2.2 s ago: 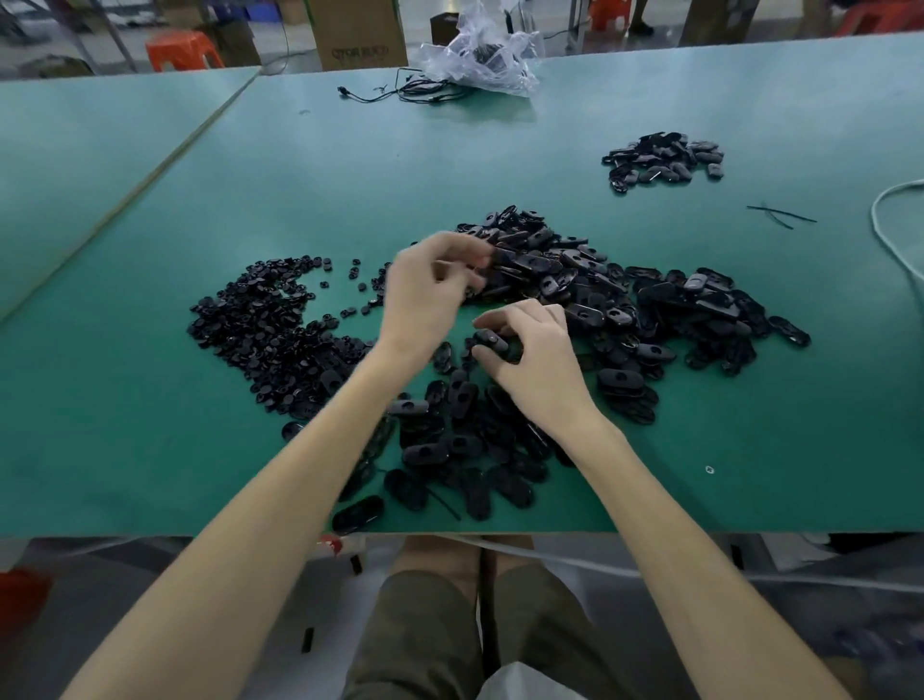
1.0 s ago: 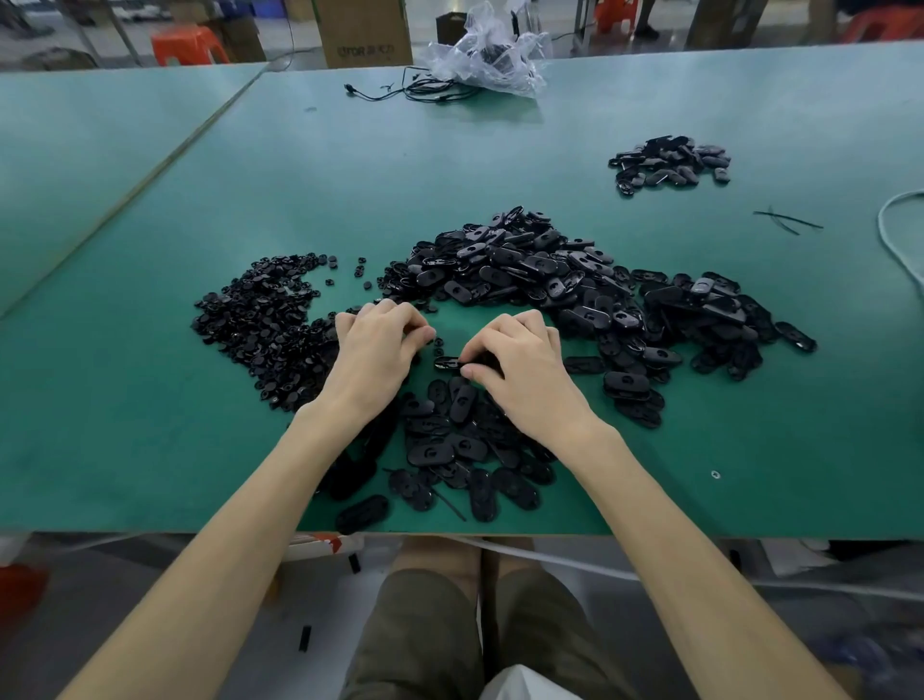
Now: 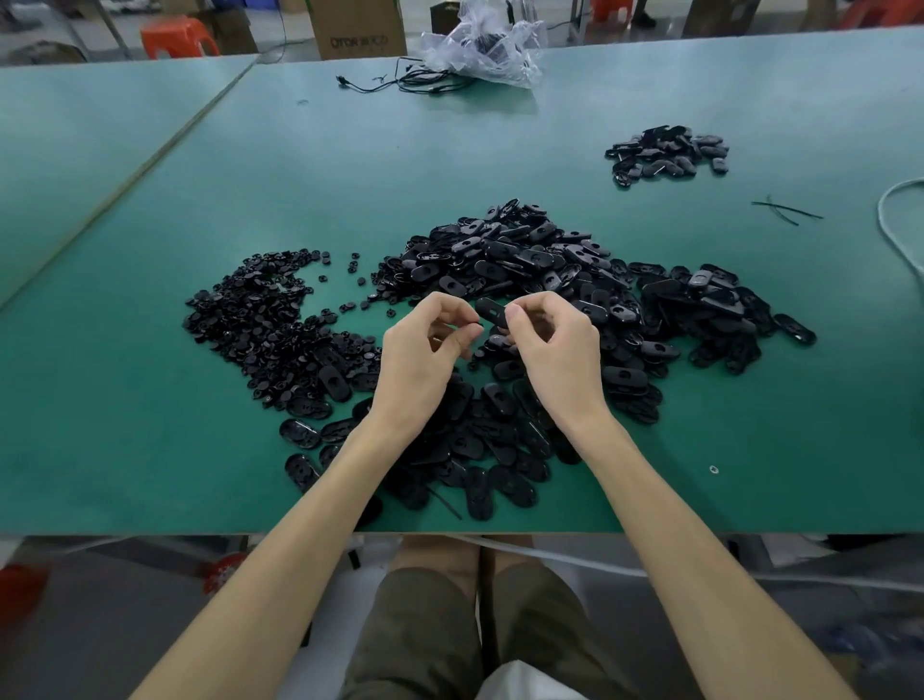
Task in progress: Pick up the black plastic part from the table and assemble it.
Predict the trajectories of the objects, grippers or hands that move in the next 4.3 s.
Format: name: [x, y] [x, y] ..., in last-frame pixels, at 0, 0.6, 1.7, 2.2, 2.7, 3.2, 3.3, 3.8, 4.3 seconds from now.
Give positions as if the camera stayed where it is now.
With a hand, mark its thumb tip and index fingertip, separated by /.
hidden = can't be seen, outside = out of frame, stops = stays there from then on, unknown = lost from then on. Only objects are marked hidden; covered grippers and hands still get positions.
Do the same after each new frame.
black oval plastic part: [491, 310] [489, 312] [486, 326] [482, 330] [473, 328] [465, 311] [466, 316] [480, 321] [477, 327]
left hand: [477, 330]/[474, 322] [479, 331]/[476, 323] [478, 336]/[472, 332] [481, 339]/[463, 340] [483, 340]/[470, 321] [473, 327]/[464, 322] [473, 329]/[462, 324] [472, 333]/[486, 320] [468, 335]/[484, 321]
right hand: [512, 305]/[506, 312] [509, 308]/[502, 316] [495, 315]/[490, 324] [493, 320]/[489, 329] [495, 325]/[487, 326] [486, 328]/[483, 325] [492, 322]/[491, 315] [496, 328]/[490, 315] [492, 329]/[490, 326]

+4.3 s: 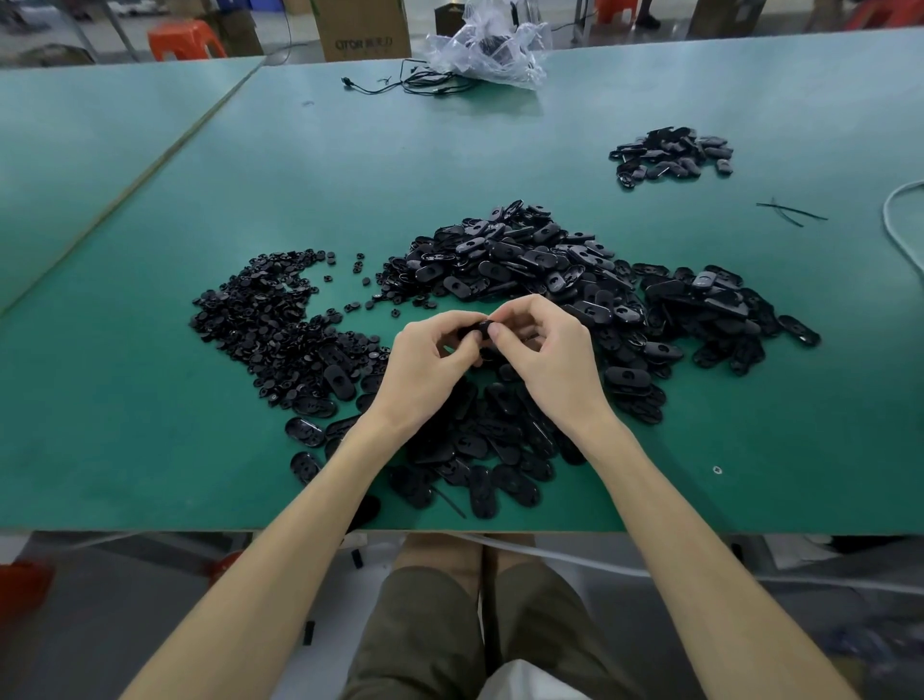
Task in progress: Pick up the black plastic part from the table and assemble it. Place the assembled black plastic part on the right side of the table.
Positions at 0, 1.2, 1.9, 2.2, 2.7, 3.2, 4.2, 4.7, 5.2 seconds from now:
black oval plastic part: [481, 328] [484, 329] [502, 279] [619, 247] [723, 315] stops
left hand: [472, 335]/[488, 322] [475, 336]/[487, 328] [491, 287]/[498, 282] [608, 249]/[613, 245] [696, 276]/[687, 283] [564, 225]/[586, 238] [468, 336]/[466, 334] [467, 321]/[462, 327] [463, 312]/[457, 319]
right hand: [496, 330]/[494, 326] [500, 329]/[498, 325] [506, 309]/[507, 305] [523, 336]/[524, 343] [506, 317]/[508, 314] [493, 336]/[491, 337] [499, 340]/[495, 323] [501, 328]/[499, 319] [492, 326]/[496, 320]

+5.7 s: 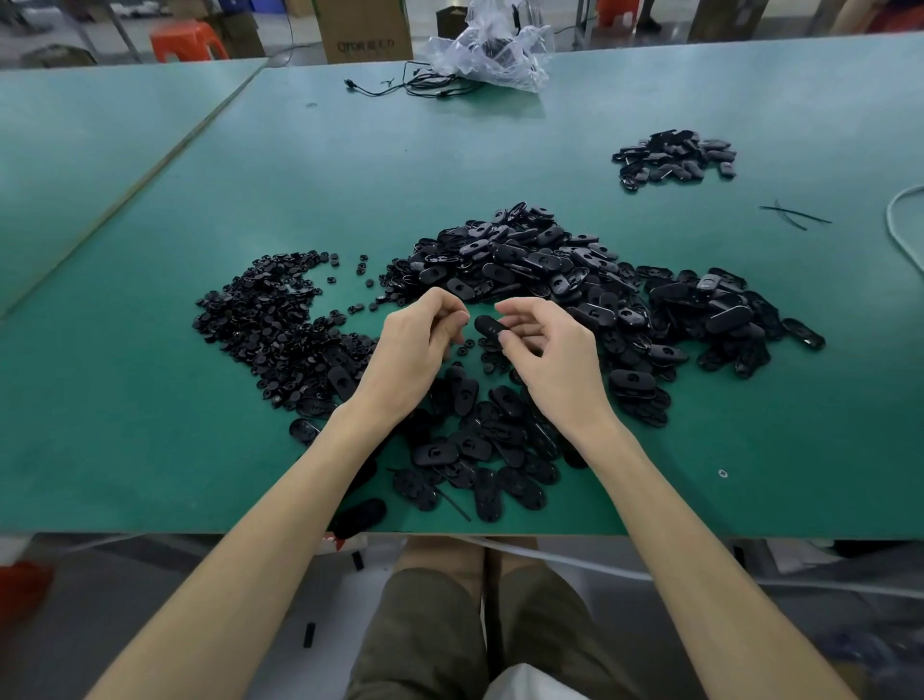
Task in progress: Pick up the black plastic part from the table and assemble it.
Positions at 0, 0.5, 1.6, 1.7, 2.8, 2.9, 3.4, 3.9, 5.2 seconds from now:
left hand: [460, 314]/[463, 322] [463, 320]/[468, 313] [473, 327]/[478, 320] [472, 327]/[479, 320] [477, 332]/[476, 326] [475, 332]/[476, 326] [470, 328]/[468, 325] [475, 324]/[464, 303] [470, 326]/[502, 297]
right hand: [505, 336]/[498, 308] [502, 334]/[505, 314] [497, 338]/[499, 326] [492, 339]/[498, 325] [486, 341]/[495, 335] [486, 340]/[495, 335] [487, 347]/[493, 344] [490, 343]/[498, 341] [496, 323]/[491, 322]

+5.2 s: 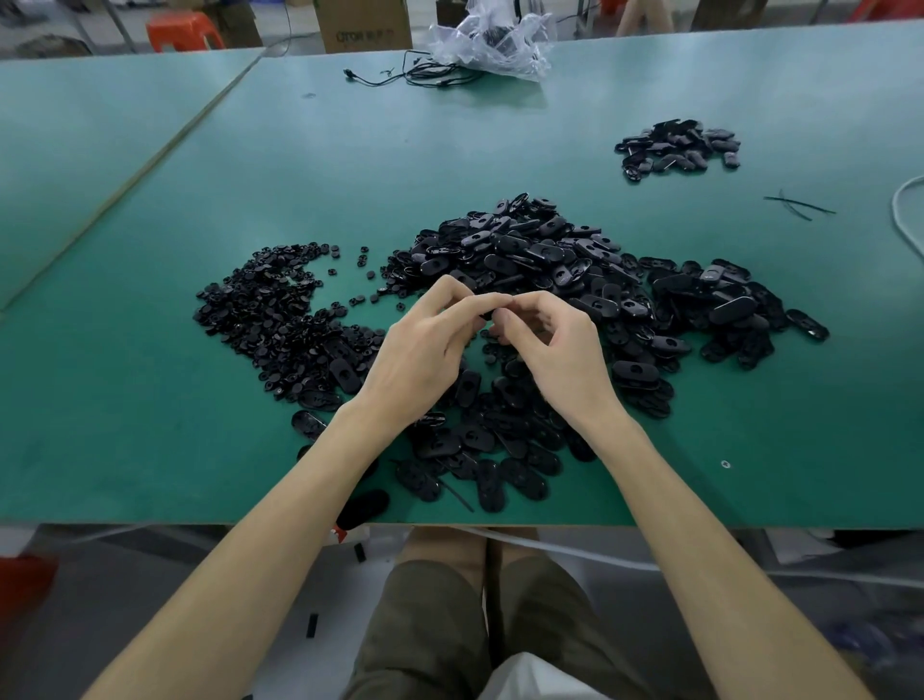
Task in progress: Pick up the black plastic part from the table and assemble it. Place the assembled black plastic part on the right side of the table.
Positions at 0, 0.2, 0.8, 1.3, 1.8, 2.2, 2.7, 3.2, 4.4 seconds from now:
black oval plastic part: [488, 310] [478, 313] [482, 314] [481, 317] [481, 319] [481, 317] [481, 319] [479, 318] [495, 276]
left hand: [473, 317]/[505, 288] [479, 321]/[484, 295] [475, 321]/[487, 306] [479, 322]/[489, 307] [472, 328]/[486, 316] [471, 322]/[486, 310] [473, 322]/[487, 308] [474, 324]/[484, 310] [494, 281]/[501, 275]
right hand: [499, 314]/[494, 312] [499, 316]/[497, 320] [498, 321]/[493, 318] [495, 325]/[493, 324] [488, 332]/[489, 336] [494, 327]/[495, 331] [494, 327]/[496, 329] [494, 328]/[497, 331] [507, 322]/[499, 314]

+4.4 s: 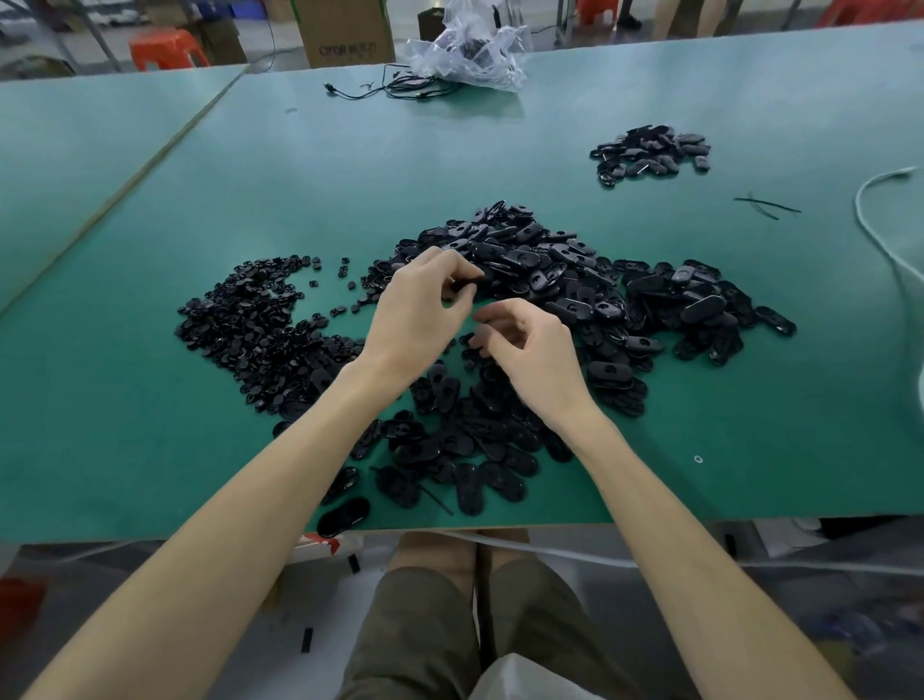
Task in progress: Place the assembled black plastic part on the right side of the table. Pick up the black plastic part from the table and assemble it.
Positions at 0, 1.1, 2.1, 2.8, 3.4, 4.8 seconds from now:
black oval plastic part: [469, 283] [647, 276] [642, 285] stops
black oval plastic part: hidden hidden [491, 343] [489, 329] [496, 318] [483, 318]
left hand: [469, 288]/[475, 281] [642, 285]/[662, 257] [443, 345]/[440, 342] [461, 344]/[445, 340] [452, 329]/[446, 325] [479, 338]/[469, 317]
right hand: [484, 328]/[476, 320] [502, 334]/[490, 330] [481, 344]/[477, 335] [505, 313]/[502, 313] [497, 312]/[490, 303] [504, 319]/[492, 308]

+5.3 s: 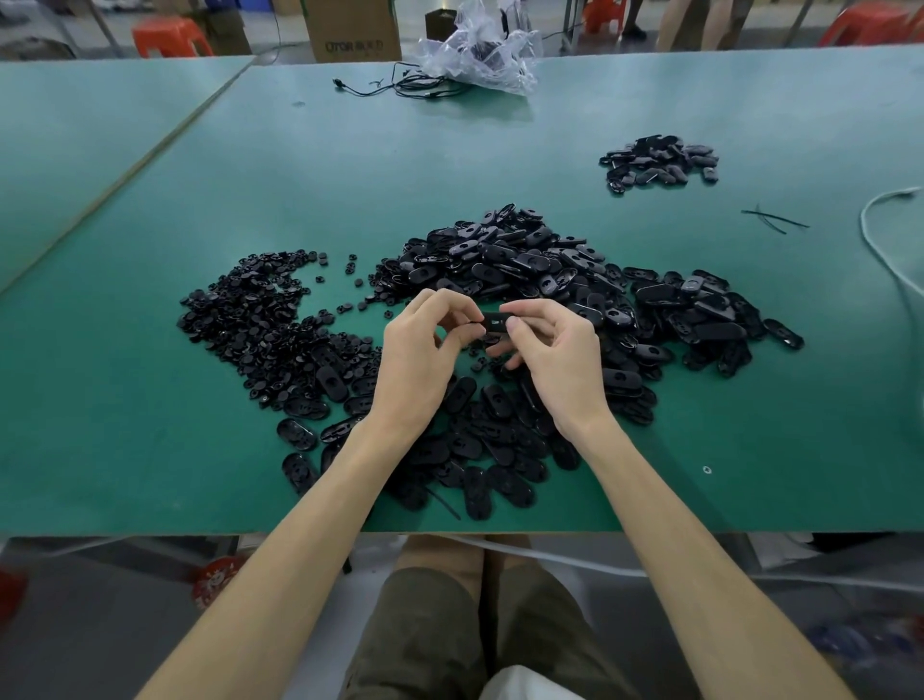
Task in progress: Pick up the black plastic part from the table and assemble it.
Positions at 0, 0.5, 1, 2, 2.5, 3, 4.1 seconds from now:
black oval plastic part: [494, 322] [490, 320] [488, 326] [477, 315] [479, 322] stops
right hand: [513, 321]/[503, 312] [505, 325]/[501, 317] [500, 332]/[493, 322] [498, 325]/[495, 300] [495, 322]/[497, 314] [498, 327]/[495, 316] [499, 331]/[500, 329]

